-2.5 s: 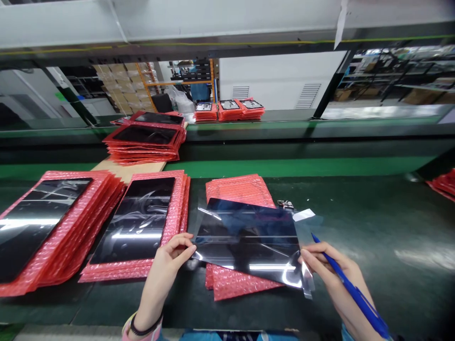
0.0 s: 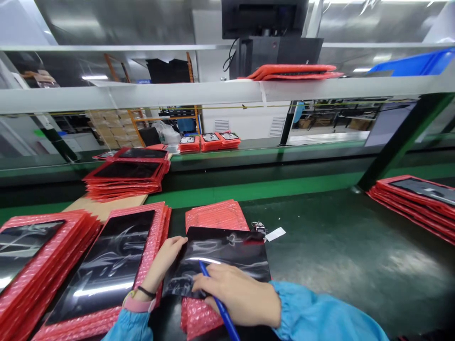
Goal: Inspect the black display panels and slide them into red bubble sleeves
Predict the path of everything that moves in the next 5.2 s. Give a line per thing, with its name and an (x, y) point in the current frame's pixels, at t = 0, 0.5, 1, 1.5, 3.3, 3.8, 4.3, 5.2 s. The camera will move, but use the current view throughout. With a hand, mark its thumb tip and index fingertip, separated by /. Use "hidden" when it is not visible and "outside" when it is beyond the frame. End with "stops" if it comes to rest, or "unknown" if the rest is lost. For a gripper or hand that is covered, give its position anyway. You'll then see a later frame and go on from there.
blue pen: (220, 305) (260, 251) (274, 226) (275, 230) (255, 244) (277, 255) (269, 250) (266, 245)
black display panel: (222, 260) (222, 270) (227, 264) (222, 256) hidden hidden (133, 212) (133, 212)
black display panel: hidden hidden hidden hidden (242, 222) (242, 222) (242, 222) (227, 245)
left hand: (190, 235)/(187, 246) (189, 240)/(180, 258) (183, 247)/(182, 245) (200, 204)/(202, 210) unknown
right hand: (207, 302)/(194, 294) (252, 243)/(244, 236) (259, 218)/(259, 223) (261, 218)/(259, 222) (245, 251)/(238, 245) (269, 244)/(247, 230) (243, 244)/(257, 256) (242, 237)/(250, 249)

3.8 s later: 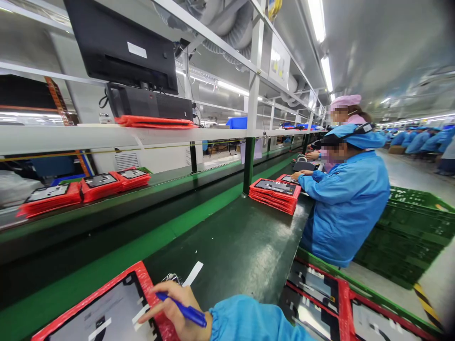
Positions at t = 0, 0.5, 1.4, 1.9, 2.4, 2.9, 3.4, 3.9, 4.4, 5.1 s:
blue pen: (181, 309) (175, 308) (170, 304) (167, 294) (162, 282) (171, 247) (174, 243) (175, 242) (167, 247) (180, 255)
black display panel: (107, 317) (107, 317) outside (67, 326) (32, 294) (46, 283) (51, 293) (20, 277) (55, 276) (81, 261)
right hand: (164, 306)/(145, 301) (138, 331)/(161, 331) (135, 320)/(150, 329) unknown

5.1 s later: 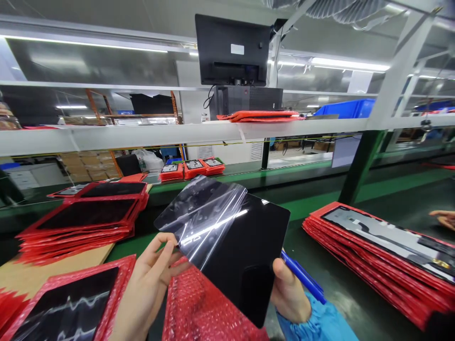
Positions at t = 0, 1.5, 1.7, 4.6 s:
blue pen: (301, 275) (288, 281) (284, 289) (300, 261)
black display panel: (231, 244) (180, 267) (188, 270) (234, 280)
right hand: (268, 259)/(250, 226) (235, 270)/(233, 277) (234, 270)/(228, 266) (260, 230)/(270, 235)

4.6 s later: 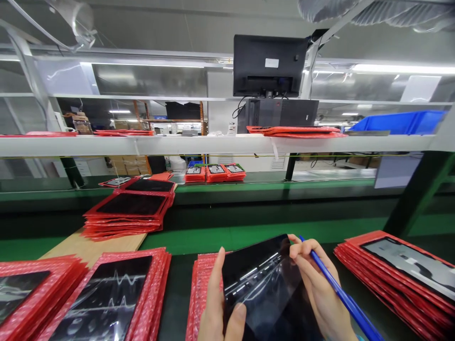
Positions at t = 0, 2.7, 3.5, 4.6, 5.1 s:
blue pen: (341, 294) (306, 318) outside outside outside
black display panel: (269, 296) (226, 329) (227, 336) hidden (118, 304)
red bubble sleeve: (212, 296) (212, 296) outside hidden (120, 306)
left hand: (238, 291)/(222, 249) (204, 291)/(189, 268) (218, 301)/(214, 284) unknown
right hand: (293, 250)/(304, 258) (281, 291)/(277, 276) (270, 334)/(264, 335) (260, 323)/(258, 336) outside

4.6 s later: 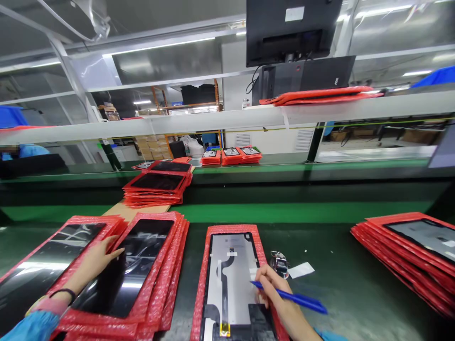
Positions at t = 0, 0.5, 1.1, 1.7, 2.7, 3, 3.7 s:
blue pen: (291, 297) (273, 292) (288, 290) (344, 286) (306, 240) (315, 247) (349, 270)
black display panel: (233, 287) (233, 287) (238, 282) (243, 245) (254, 222) (253, 235) (269, 234)
right hand: (259, 272)/(257, 282) (250, 293)/(263, 302) (259, 273)/(266, 290) (296, 244)/(279, 239) (294, 226)/(270, 218) unknown

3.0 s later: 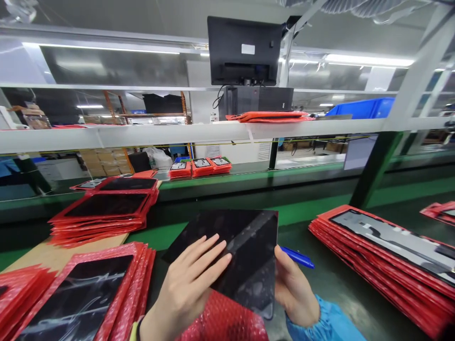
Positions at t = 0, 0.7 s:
blue pen: (289, 257) (319, 276)
black display panel: (231, 256) (247, 252)
left hand: (209, 275)/(234, 260) (188, 238)/(183, 240)

